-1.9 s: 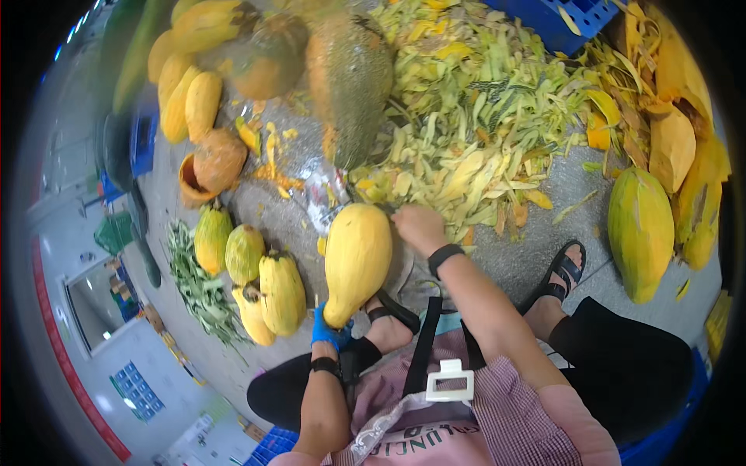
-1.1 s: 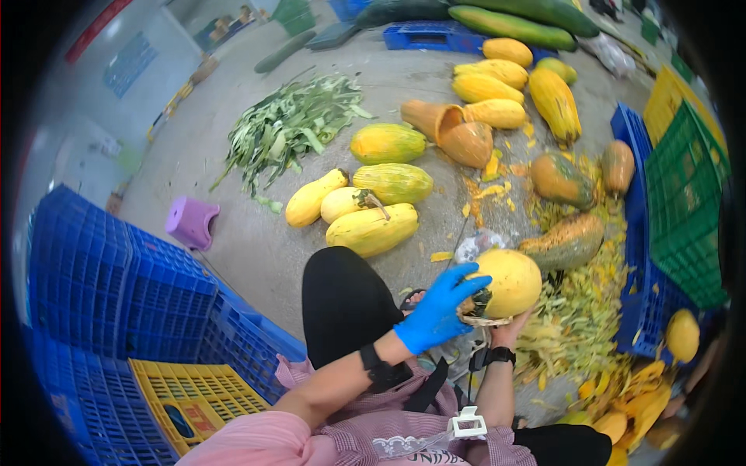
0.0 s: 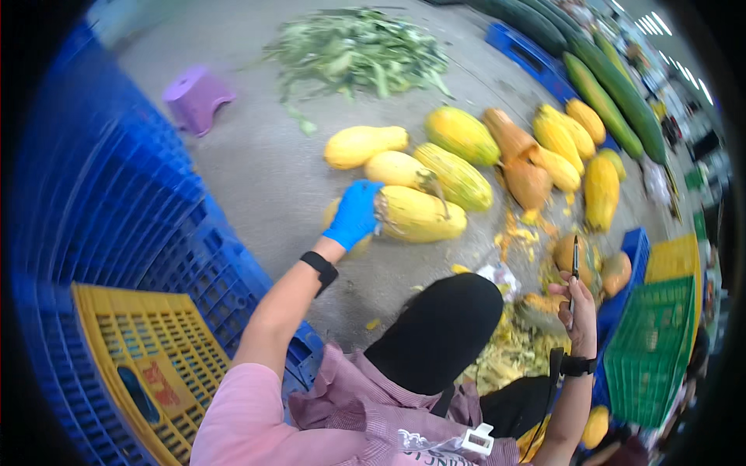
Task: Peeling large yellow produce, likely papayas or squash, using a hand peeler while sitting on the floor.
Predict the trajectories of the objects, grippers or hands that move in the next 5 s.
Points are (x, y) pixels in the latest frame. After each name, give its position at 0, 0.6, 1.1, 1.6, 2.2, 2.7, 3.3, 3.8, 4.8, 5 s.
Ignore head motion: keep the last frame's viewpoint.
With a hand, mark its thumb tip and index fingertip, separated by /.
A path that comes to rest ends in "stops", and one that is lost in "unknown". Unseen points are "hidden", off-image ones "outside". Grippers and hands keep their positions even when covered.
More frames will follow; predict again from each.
peeled yellow squash: (342, 224) (319, 198) (378, 192) stops
large mottled green-orange squash: (540, 315) (540, 315) (540, 315) (540, 315) (532, 299) (530, 309) (532, 312) (503, 313) (505, 349) (505, 350)
metal hand peeler: (575, 266) (578, 400) (596, 373) (532, 405) (530, 451) (585, 326) (580, 296) (534, 362) (485, 357) (496, 363)
left hand: (380, 214)/(382, 183) (324, 178)/(314, 159) (424, 117)/(403, 93) (645, 304)/(654, 282) (497, 280)/(494, 287) (501, 287)/(499, 298) (499, 289)/(496, 299) (500, 248)/(492, 252) (504, 336)/(515, 309) (494, 345)/(509, 321)
right hand: (574, 269)/(564, 268) (578, 401)/(570, 401) (593, 378)/(587, 373) (531, 413)/(525, 414) (520, 456)/(517, 454) (582, 324)/(580, 330) (574, 300)/(571, 301) (531, 354)/(529, 353) (479, 360)/(472, 364) (491, 366)/(488, 371)

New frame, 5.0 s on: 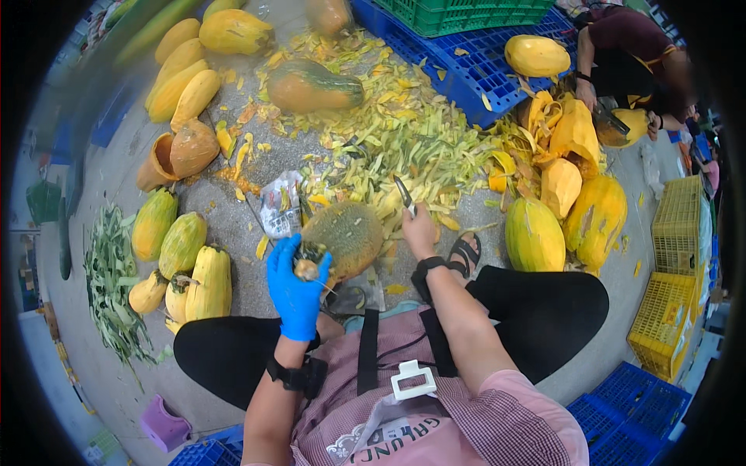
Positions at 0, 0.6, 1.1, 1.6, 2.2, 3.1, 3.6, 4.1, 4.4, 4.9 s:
large mottled green-orange squash: (340, 241) (344, 231) (341, 231) (340, 236) (337, 236) (323, 227) (330, 214) (321, 211) (304, 226) (304, 231)
metal hand peeler: (406, 197) (394, 181) (397, 194) (427, 169) (401, 207) (375, 213) (393, 209) (433, 153) (300, 246) (280, 261)
dark knife with brown handle: hidden hidden hidden (393, 167) (308, 125) stops
left hand: (328, 257)/(298, 236) (349, 260)/(322, 235) (350, 259)/(322, 235) (320, 258)/(299, 237) (328, 259)/(305, 237) (325, 259)/(294, 235) (330, 220)/(315, 187) (321, 232)/(272, 195) (301, 266)/(255, 228) (304, 277)/(259, 238)
right hand: (405, 207)/(414, 208) (402, 187)/(406, 178) (402, 204)/(411, 204) (416, 180)/(421, 192) (392, 211)/(390, 221) (377, 225)/(386, 222) (398, 220)/(408, 212) (439, 169)/(439, 169) (323, 261)/(327, 253) (308, 270)/(314, 264)

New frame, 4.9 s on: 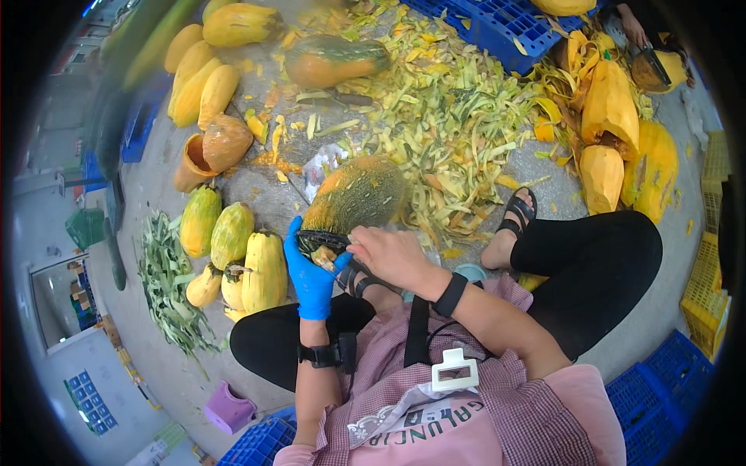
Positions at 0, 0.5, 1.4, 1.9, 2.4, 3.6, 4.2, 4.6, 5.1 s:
large mottled green-orange squash: (351, 204) (356, 212) (353, 199) (355, 196) (363, 193) (364, 186) (355, 197) (375, 192) (360, 192)
metal hand peeler: (329, 238) (350, 223) (375, 191) (345, 202) (375, 185) (422, 161) (350, 212) (371, 195) (393, 175)
left hand: (356, 251)/(305, 218) (362, 266)/(309, 232) (360, 248)/(310, 212) (358, 237)/(308, 204) (371, 241)/(319, 197) (361, 223)/(314, 197) (360, 234)/(313, 204) (370, 237)/(324, 202) (360, 230)/(320, 202)
right hand: (358, 244)/(364, 236) (369, 232)/(377, 226) (389, 204)/(395, 204) (378, 210)/(381, 206) (399, 196)/(405, 199) (433, 179)/(434, 178) (382, 213)/(390, 208) (391, 202)/(400, 201) (414, 190)/(425, 191)

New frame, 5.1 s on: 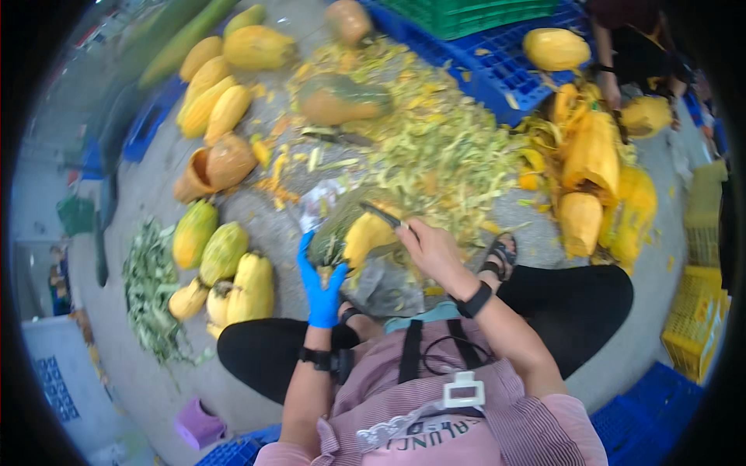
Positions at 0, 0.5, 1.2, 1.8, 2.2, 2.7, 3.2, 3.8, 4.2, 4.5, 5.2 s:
metal hand peeler: (385, 217) (394, 201) (393, 219) (417, 213) (422, 216) (394, 218) (377, 213) (337, 241) (394, 200) (381, 214) (377, 224)
left hand: (351, 265)/(315, 237) (350, 269)/(313, 235) (335, 284)/(306, 251) (312, 279)/(289, 252) (314, 269)/(295, 244) (307, 272)/(284, 249) (316, 270)/(287, 245) (338, 272)/(304, 241) (354, 267)/(316, 232) (340, 273)/(310, 237) (312, 271)/(294, 247)
right hand: (403, 231)/(413, 233) (405, 209)/(416, 213) (404, 227)/(408, 230) (430, 223)/(433, 227) (432, 225)/(436, 228) (403, 235)/(404, 238) (392, 229)/(398, 231) (365, 252)/(377, 253) (412, 209)/(422, 213) (394, 223)/(403, 222) (389, 238)/(396, 239)

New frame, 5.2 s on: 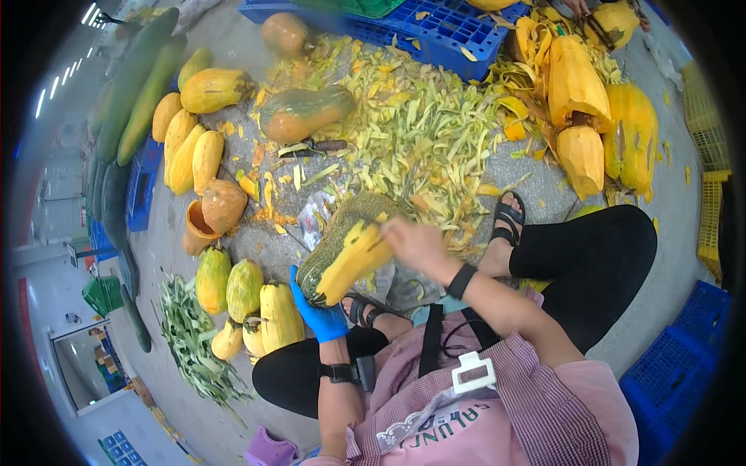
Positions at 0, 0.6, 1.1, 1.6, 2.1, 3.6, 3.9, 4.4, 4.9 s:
metal hand peeler: (372, 220) (353, 239) (348, 237) (351, 223) (393, 206) (335, 257) (401, 204) (390, 211) (346, 234)
left hand: (321, 283)/(301, 263) (301, 283)/(292, 264) (301, 287)/(298, 268) (293, 289)/(297, 270) (282, 293)/(291, 273) (307, 261)/(314, 245) (307, 264)/(312, 247) (300, 273)/(305, 255) (290, 278)/(296, 260)
right hand: (387, 232)/(396, 230) (383, 249)/(387, 243) (372, 246)/(379, 242) (373, 228)/(382, 230) (401, 215)/(407, 221) (361, 265)/(372, 259) (413, 214)/(418, 213) (408, 223)/(411, 221) (366, 241)/(380, 236)

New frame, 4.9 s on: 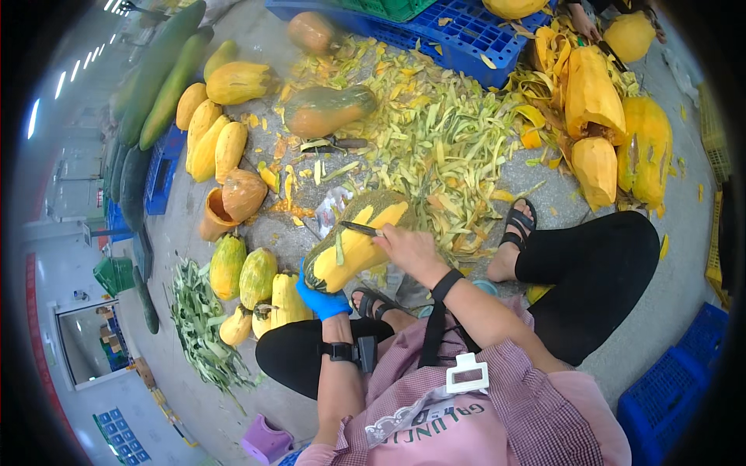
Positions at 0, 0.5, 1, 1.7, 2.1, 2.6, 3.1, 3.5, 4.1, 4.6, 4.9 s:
large mottled green-orange squash: (358, 240) (358, 237) (363, 240) (360, 246) (358, 246) (369, 236) (369, 242) (375, 240) stops
metal hand peeler: (361, 228) (381, 217) (428, 207) (394, 210) (385, 216) (341, 262) (374, 233) (427, 196) (374, 239) (374, 240) (398, 220)
left hand: (305, 267)/(311, 251) (306, 262)/(313, 246) (306, 270)/(313, 254) (304, 277)/(312, 261) (302, 276)/(309, 260) (313, 262)/(320, 245) (317, 260)/(327, 246) (322, 255)/(332, 239) (321, 260)/(331, 245) stops
right hand: (380, 237)/(394, 233) (406, 224)/(411, 224) (441, 217)/(442, 219) (404, 217)/(408, 220) (404, 225)/(410, 227) (361, 266)/(379, 264) (390, 245)/(403, 240) (440, 211)/(445, 211) (394, 251)/(405, 247) (396, 250)/(409, 252) (411, 235)/(423, 235)

